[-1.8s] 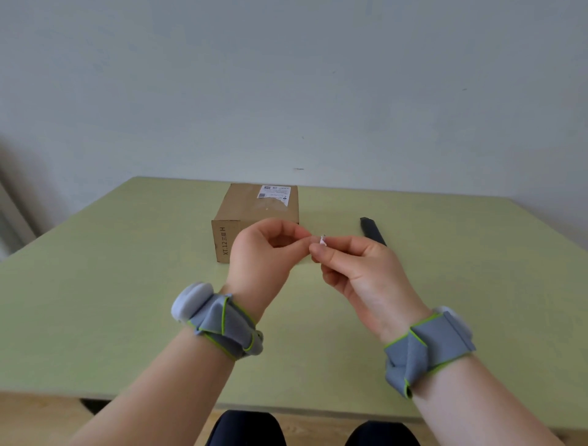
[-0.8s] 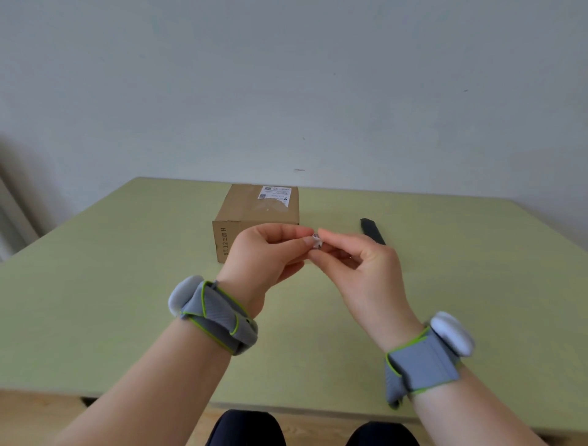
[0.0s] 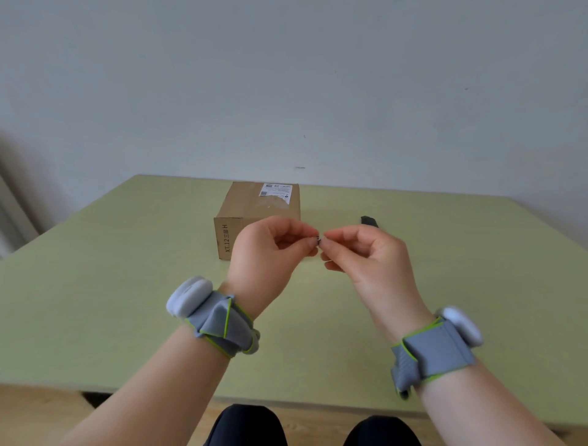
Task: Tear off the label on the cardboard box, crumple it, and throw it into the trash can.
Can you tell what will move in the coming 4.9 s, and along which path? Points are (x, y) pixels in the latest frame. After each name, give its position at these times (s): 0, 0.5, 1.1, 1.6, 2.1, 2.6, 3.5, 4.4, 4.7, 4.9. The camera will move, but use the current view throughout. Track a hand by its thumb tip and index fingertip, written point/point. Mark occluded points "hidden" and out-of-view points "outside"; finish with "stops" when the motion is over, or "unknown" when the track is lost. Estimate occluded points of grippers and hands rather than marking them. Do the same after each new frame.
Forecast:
brown cardboard box: (254, 211) (254, 211) (254, 211) (254, 211) (254, 211) (254, 211) (254, 211) (257, 247) (255, 241) (257, 241)
small white label scrap: (319, 241) (311, 244) (171, 278) outside hidden hidden hidden hidden hidden hidden
torn white label strip: (286, 195) (286, 195) (286, 195) (286, 195) (286, 195) (286, 195) (286, 195) (297, 229) stops
white label piece with QR code: (271, 189) (271, 189) (271, 189) (271, 189) (271, 189) (271, 189) (271, 189) (280, 216) stops
left hand: (315, 241)/(318, 236) (306, 243)/(308, 249) (166, 276)/(164, 286) outside outside outside (209, 241)/(195, 212) (224, 222)/(218, 196) (230, 220)/(226, 187) (233, 218)/(227, 186)
right hand: (322, 241)/(324, 237) (308, 250)/(309, 243) (203, 260)/(192, 267) outside outside outside (237, 237)/(251, 203) (286, 246)/(290, 243) (286, 248)/(289, 248) (287, 243)/(292, 247)

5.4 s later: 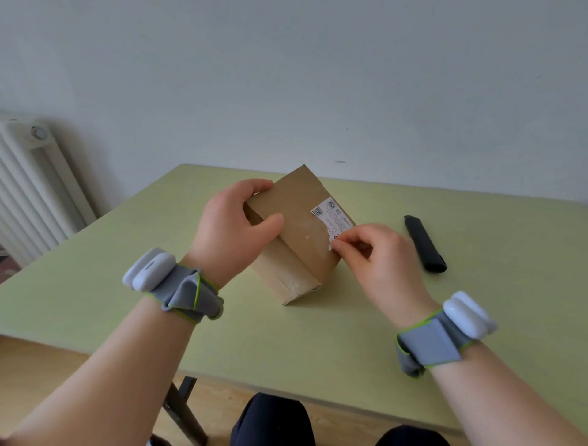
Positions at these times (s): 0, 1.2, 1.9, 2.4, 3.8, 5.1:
brown cardboard box: (298, 235) (296, 246) (313, 268) (308, 246) (314, 263) (314, 263)
torn white label strip: (339, 226) (341, 227) (338, 232) (384, 197) (368, 218) (352, 214)
white label piece with QR code: (325, 211) (322, 214) (324, 222) (313, 204) (317, 197) (317, 197)
left hand: (281, 212)/(276, 177) (270, 220)/(263, 194) (311, 236)/(326, 224) (314, 209)/(314, 194) (365, 188)/(364, 196) (362, 197)/(361, 212)
right hand: (334, 242)/(337, 244) (349, 224)/(346, 237) (348, 218)/(349, 227) (403, 193)/(400, 200) (375, 209)/(374, 217) (361, 203)/(360, 214)

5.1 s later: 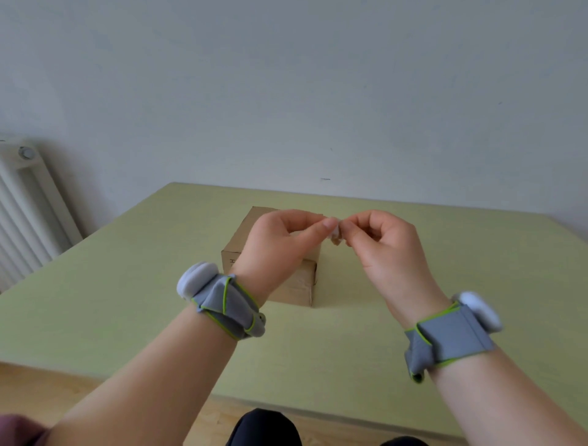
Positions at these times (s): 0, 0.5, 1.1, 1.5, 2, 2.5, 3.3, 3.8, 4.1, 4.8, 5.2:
torn white label strip: (335, 230) (332, 251) (347, 241) (350, 244) (329, 231) (335, 231) (337, 243) (352, 238) (335, 229) (334, 246) (334, 245)
left hand: (340, 215)/(341, 228) (332, 234)/(333, 238) (343, 224)/(345, 239) (344, 225)/(336, 219) (321, 217)/(325, 206) (325, 218)/(344, 234) (339, 230)/(334, 238) (352, 226)/(348, 217) (334, 219)/(330, 230) (338, 231)/(335, 230) (337, 233)/(338, 245)
right hand: (341, 220)/(340, 230) (335, 240)/(336, 246) (345, 231)/(344, 234) (338, 231)/(342, 231) (346, 233)/(331, 225) (346, 224)/(344, 233) (341, 230)/(340, 242) (345, 226)/(342, 226) (351, 221)/(334, 226) (332, 242)/(332, 238) (334, 240)/(330, 241)

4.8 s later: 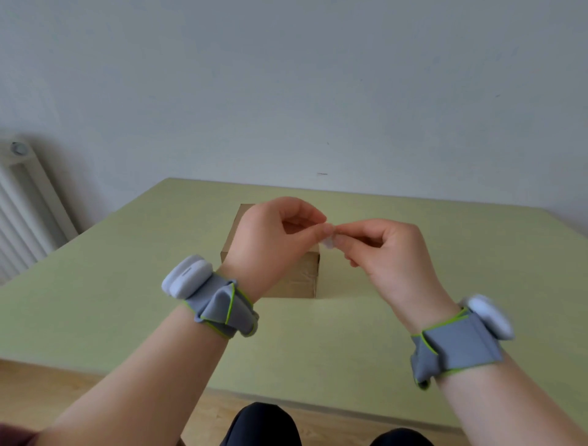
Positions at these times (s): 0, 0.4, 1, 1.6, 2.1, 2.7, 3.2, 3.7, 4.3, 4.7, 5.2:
torn white label strip: (329, 239) (329, 238) (330, 236) (318, 227) (307, 219) (307, 219) (306, 229) (302, 222) (285, 236) (239, 254) (70, 334)
left hand: (333, 224)/(330, 223) (332, 226)/(333, 238) (330, 223)/(328, 230) (325, 223)/(323, 226) (310, 218)/(306, 214) (307, 224)/(307, 224) (307, 226)/(300, 233) (308, 232)/(301, 230) (290, 245)/(282, 241) (242, 263)/(238, 252) (65, 333)/(62, 333)
right hand: (327, 235)/(327, 231) (329, 233)/(325, 234) (333, 225)/(327, 238) (328, 236)/(338, 238) (309, 217)/(296, 218) (308, 220)/(299, 222) (308, 237)/(302, 229) (302, 227)/(296, 220) (286, 238)/(278, 243) (238, 257)/(246, 253) (88, 328)/(72, 331)

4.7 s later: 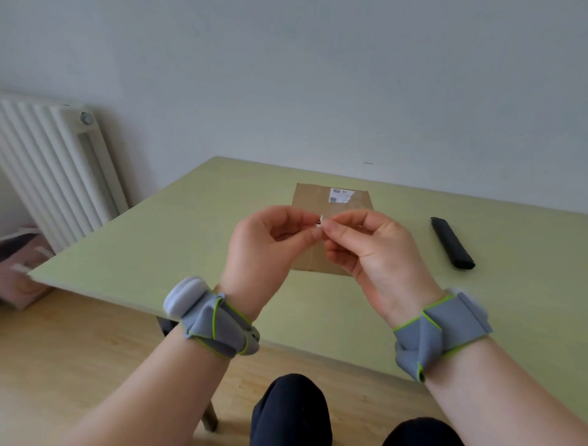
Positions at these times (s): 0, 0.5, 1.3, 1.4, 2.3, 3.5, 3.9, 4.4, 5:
brown cardboard box: (331, 216) (331, 216) (331, 216) (331, 216) (331, 216) (353, 238) (368, 217) (373, 209) (389, 207)
torn white label strip: (321, 222) (171, 276) hidden hidden hidden hidden hidden hidden hidden
white label piece with QR code: (341, 196) (341, 196) (341, 196) (341, 196) (341, 196) (377, 201) (391, 195) (390, 194) (417, 189)
left hand: (322, 231)/(318, 221) (166, 275)/(166, 274) (41, 358)/(56, 343) (37, 359)/(54, 344) (117, 287)/(131, 276) (361, 214)/(333, 178) (376, 218)/(348, 165) (383, 217)/(356, 156) (362, 208)/(361, 185)
right hand: (321, 225)/(329, 221) (185, 273)/(172, 274) (95, 351)/(86, 355) (99, 350)/(91, 354) (151, 295)/(139, 298) (374, 213)/(382, 215) (388, 203)/(395, 210) (398, 198)/(395, 208) (452, 183)/(447, 192)

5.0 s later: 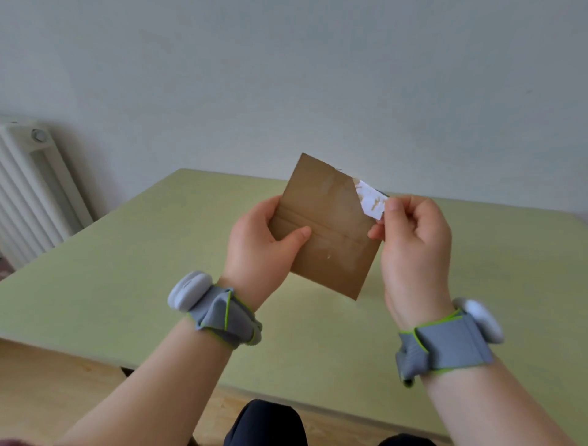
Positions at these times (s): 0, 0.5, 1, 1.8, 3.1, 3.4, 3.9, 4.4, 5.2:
white label piece with QR code: (371, 200) (358, 208) (346, 219) (384, 238) (352, 242) (354, 242) (344, 249) (373, 243) (350, 234)
left hand: (306, 226)/(303, 202) (309, 208)/(291, 166) (330, 210)/(322, 213) (358, 211)/(354, 218) (350, 249)/(356, 225) (358, 235)/(346, 215) (344, 235)/(343, 242) (371, 227)/(369, 232) (344, 222)/(345, 231)
right hand: (394, 198)/(389, 208) (378, 207)/(377, 214) (361, 219)/(357, 225) (392, 220)/(383, 226) (358, 228)/(355, 238) (358, 226)/(359, 234) (345, 234)/(354, 220) (371, 227)/(369, 236) (353, 226)/(353, 236)

